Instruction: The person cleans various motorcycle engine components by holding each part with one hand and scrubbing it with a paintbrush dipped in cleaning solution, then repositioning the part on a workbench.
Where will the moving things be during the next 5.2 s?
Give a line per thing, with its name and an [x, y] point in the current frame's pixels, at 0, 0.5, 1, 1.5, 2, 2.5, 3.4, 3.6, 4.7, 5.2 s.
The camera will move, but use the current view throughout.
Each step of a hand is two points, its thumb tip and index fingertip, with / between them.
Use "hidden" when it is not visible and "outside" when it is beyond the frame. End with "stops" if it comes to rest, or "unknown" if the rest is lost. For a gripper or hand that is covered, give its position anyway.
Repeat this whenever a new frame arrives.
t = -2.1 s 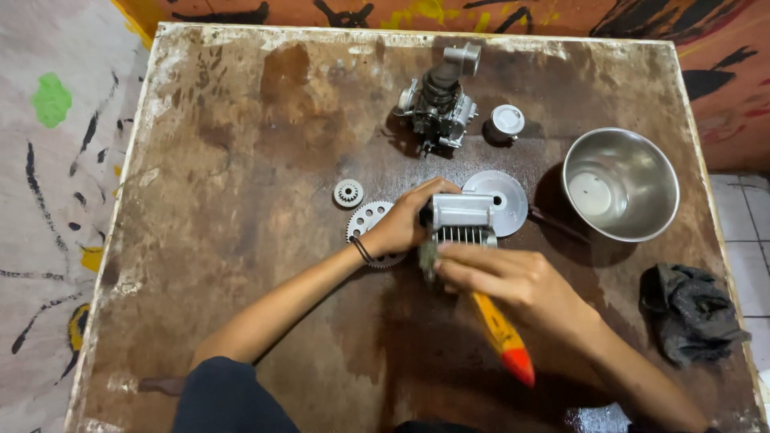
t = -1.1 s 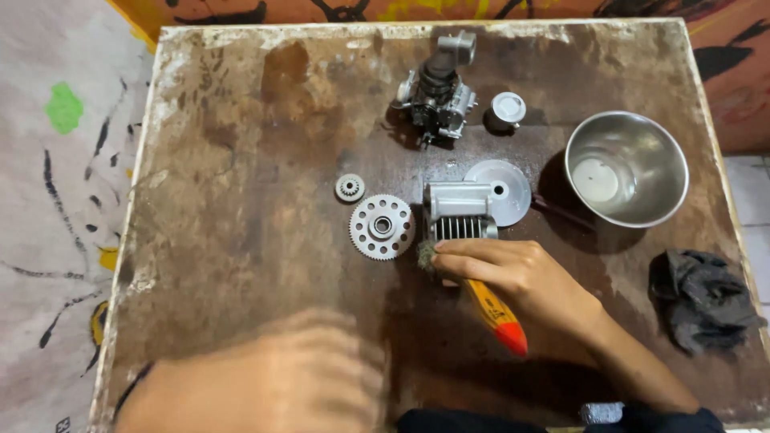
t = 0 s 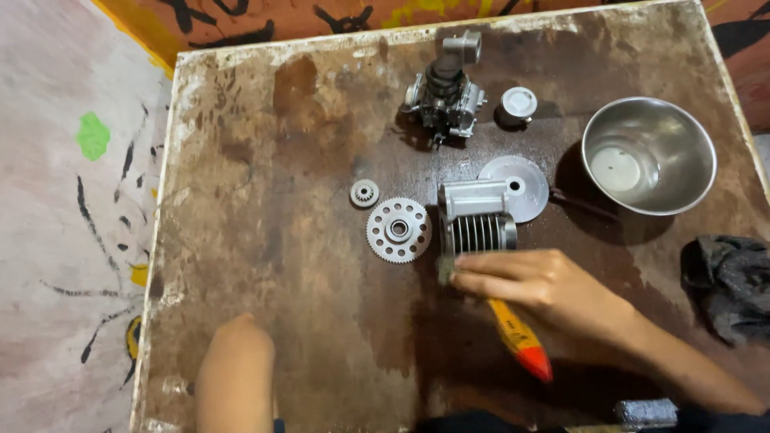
yellow paintbrush with red tip: [502, 314] [521, 290] [499, 267] [516, 241] [500, 251] [509, 238] [519, 225] [513, 250] [503, 261] [514, 255]
right hand: [494, 295]/[459, 268] [501, 280]/[466, 250] [487, 273]/[456, 242] [499, 242]/[470, 215] [484, 237]/[459, 214] [485, 243]/[463, 218] [493, 245]/[477, 222] [491, 257]/[476, 233] [496, 269]/[471, 248] [498, 264]/[476, 240]

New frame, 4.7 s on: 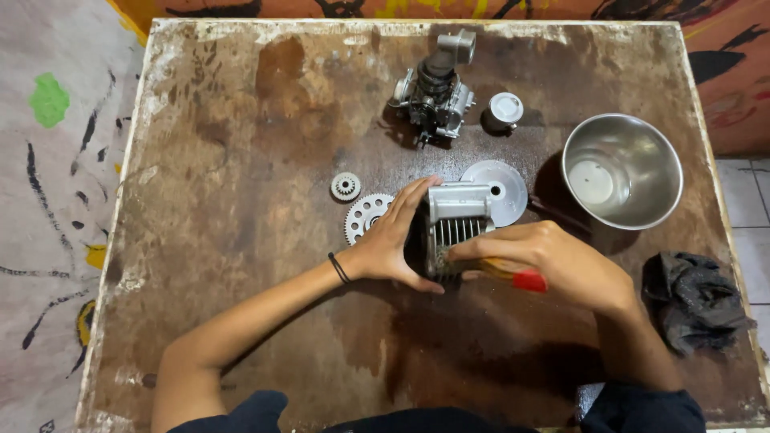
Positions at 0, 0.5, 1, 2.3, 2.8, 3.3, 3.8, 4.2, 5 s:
yellow paintbrush with red tip: [493, 266] [504, 261] [516, 255] [514, 280] [513, 280] [521, 256] [526, 246] [522, 244] [528, 240]
right hand: [485, 274]/[461, 251] [488, 269]/[467, 244] [503, 266]/[478, 238] [514, 284]/[472, 259] [508, 291]/[466, 265] [495, 274]/[478, 252] [492, 264]/[477, 238] [499, 259]/[484, 230] [498, 257]/[481, 229]

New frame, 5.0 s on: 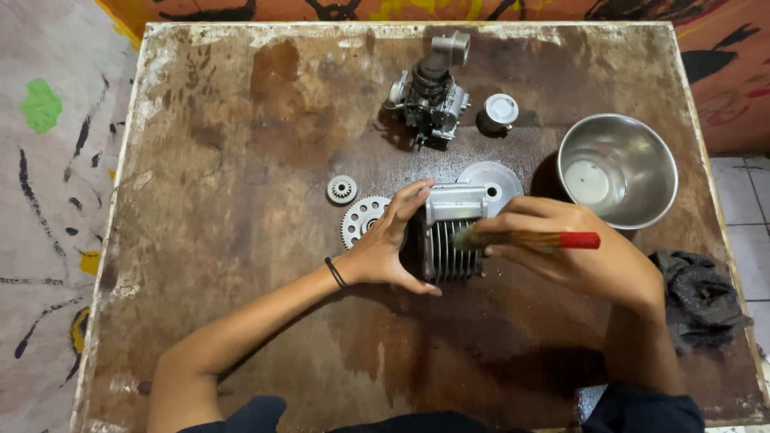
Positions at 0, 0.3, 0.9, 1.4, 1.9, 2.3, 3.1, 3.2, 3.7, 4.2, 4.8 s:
yellow paintbrush with red tip: [523, 239] [517, 258] [501, 276] [484, 294] [490, 280] [489, 289] [496, 265] [497, 272] [490, 272] [499, 272] [500, 272]
right hand: [494, 257]/[477, 229] [492, 268]/[471, 239] [475, 285]/[447, 258] [486, 299]/[444, 266] [492, 299]/[447, 258] [490, 291]/[449, 258] [491, 266]/[455, 239] [490, 267]/[453, 241] [494, 271]/[452, 243] [481, 278]/[453, 250] [477, 278]/[451, 250]

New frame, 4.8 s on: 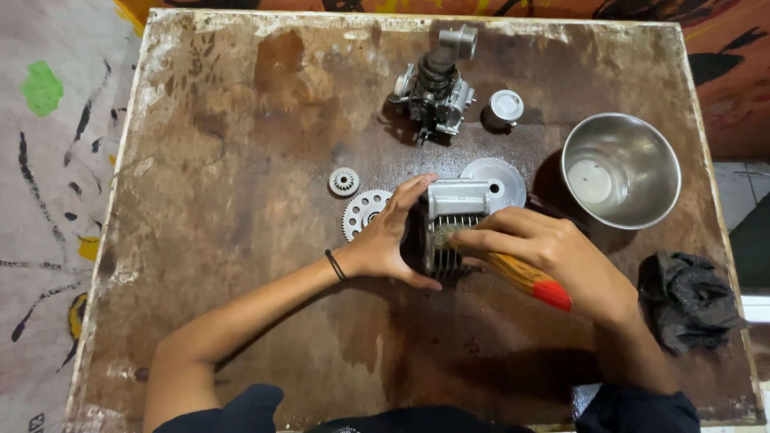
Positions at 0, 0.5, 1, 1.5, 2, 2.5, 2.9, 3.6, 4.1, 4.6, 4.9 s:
yellow paintbrush with red tip: [505, 265] [500, 270] [501, 275] [494, 277] [480, 285] [484, 274] [490, 267] [482, 265] [473, 266] [467, 268] [465, 266]
right hand: [482, 270]/[456, 241] [489, 276]/[457, 254] [489, 280]/[457, 255] [488, 290]/[452, 262] [466, 297]/[447, 270] [468, 291]/[450, 267] [468, 291]/[452, 265] [463, 284]/[452, 259] [459, 285]/[446, 262] [462, 286]/[451, 262] [464, 285]/[454, 263]

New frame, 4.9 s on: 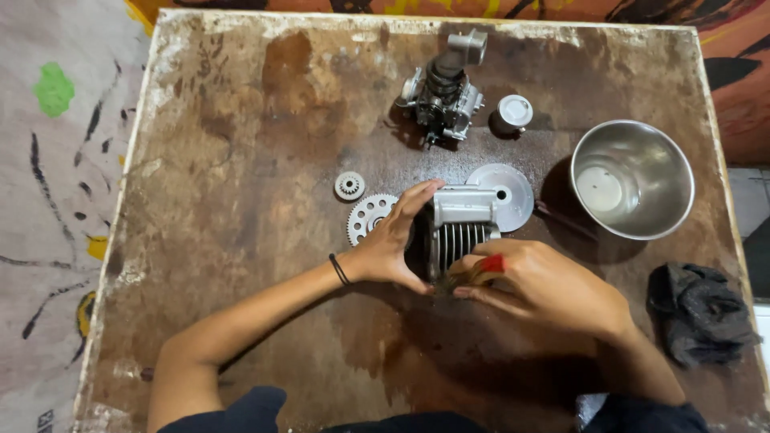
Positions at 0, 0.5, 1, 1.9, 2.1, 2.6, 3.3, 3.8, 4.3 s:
yellow paintbrush with red tip: [472, 275] [497, 275] [503, 270] [497, 277] [502, 279] [501, 272] [494, 279] [493, 270] [491, 287]
right hand: [470, 294]/[460, 271] [492, 281]/[456, 238] [490, 272]/[460, 243] [473, 281]/[449, 255] [475, 278]/[451, 253] [484, 270]/[456, 245] [472, 286]/[451, 261] [485, 276]/[455, 250] [479, 291]/[453, 265]

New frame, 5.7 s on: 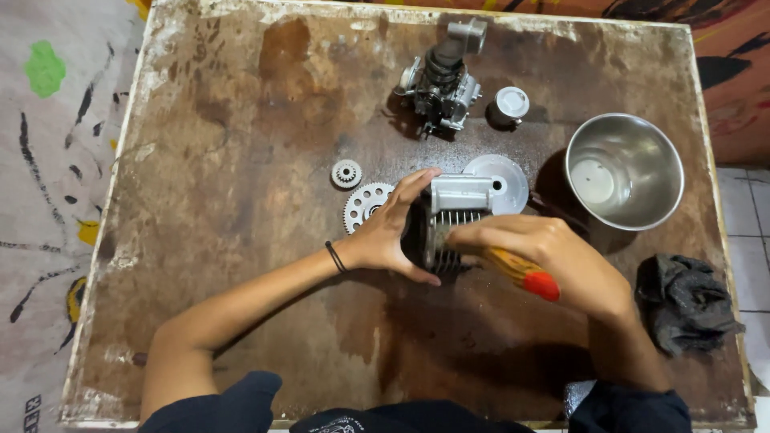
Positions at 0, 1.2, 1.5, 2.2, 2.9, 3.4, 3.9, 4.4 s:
yellow paintbrush with red tip: [500, 260] [498, 266] [501, 267] [502, 269] [493, 270] [515, 255] [515, 262] [521, 251]
right hand: [484, 263]/[458, 236] [490, 271]/[457, 243] [491, 266]/[459, 243] [497, 265]/[465, 240] [493, 279]/[458, 252] [505, 264]/[475, 239] [510, 271]/[474, 243] [501, 257]/[483, 229]

